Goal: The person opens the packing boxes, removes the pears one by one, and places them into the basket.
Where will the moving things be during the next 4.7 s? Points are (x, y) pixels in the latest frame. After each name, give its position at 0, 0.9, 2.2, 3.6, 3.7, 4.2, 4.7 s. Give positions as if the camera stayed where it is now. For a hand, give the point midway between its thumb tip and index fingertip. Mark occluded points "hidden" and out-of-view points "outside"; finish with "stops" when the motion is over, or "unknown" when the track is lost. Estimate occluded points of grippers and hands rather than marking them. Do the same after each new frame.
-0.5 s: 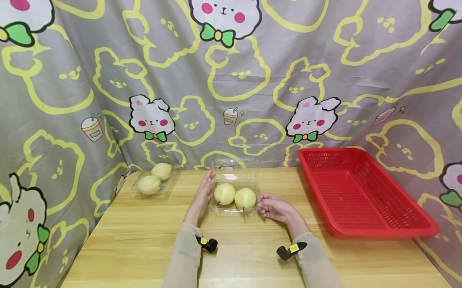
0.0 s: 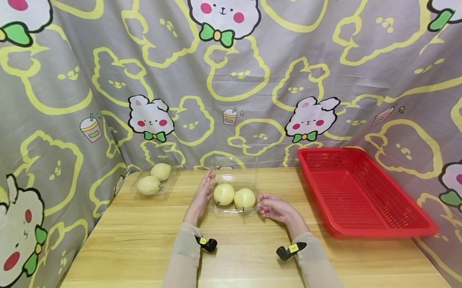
left hand: (210, 174) (209, 174) (209, 178) (212, 180) (212, 181) (213, 184) (214, 189)

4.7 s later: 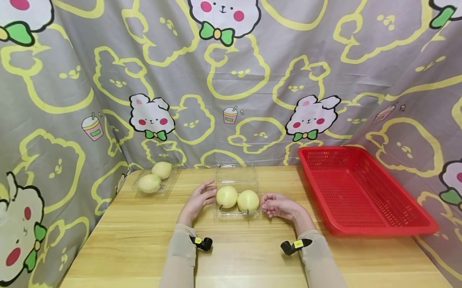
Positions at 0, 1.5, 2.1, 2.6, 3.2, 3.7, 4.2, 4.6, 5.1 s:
right hand: (264, 208) (259, 186) (252, 193) (251, 197) (248, 199) stops

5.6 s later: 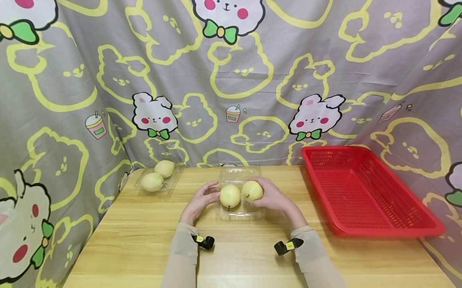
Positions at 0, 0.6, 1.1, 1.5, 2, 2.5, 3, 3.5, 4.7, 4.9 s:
yellow pear: (253, 191) (262, 184) (269, 180) (272, 178) (277, 174) (287, 169) (297, 163) (310, 156) (331, 156) (331, 156)
right hand: (250, 193) (259, 185) (267, 180) (271, 178) (275, 174) (285, 168) (296, 163) (309, 156) (329, 155) (329, 155)

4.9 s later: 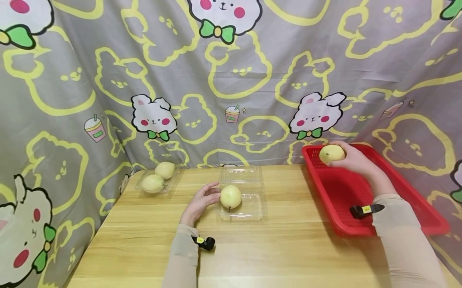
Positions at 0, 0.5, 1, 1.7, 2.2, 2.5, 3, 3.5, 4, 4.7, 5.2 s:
yellow pear: (332, 155) (333, 160) (335, 168) (335, 173) (333, 174) (333, 174) (333, 174) (335, 179) stops
right hand: (330, 154) (331, 160) (333, 168) (333, 175) (332, 176) (331, 175) (333, 174) (336, 171) (336, 174) (337, 172) (340, 164)

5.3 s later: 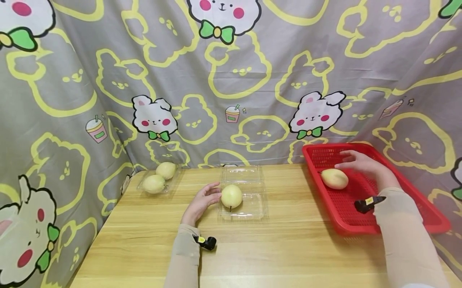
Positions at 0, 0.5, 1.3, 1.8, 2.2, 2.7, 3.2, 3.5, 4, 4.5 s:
right hand: (341, 161) (339, 150) (320, 144) (301, 149) (289, 154) (280, 157) (267, 165) (260, 170) (250, 180) (240, 187)

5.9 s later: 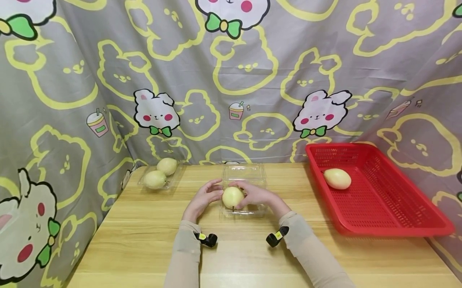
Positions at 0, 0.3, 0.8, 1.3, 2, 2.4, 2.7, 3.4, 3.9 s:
yellow pear: (232, 198) (232, 198) (232, 199) (233, 198) (236, 194) (239, 191) (240, 189) (247, 185) (253, 183)
right hand: (232, 198) (232, 199) (232, 200) (232, 202) (235, 197) (237, 195) (238, 194) (245, 188) (250, 186)

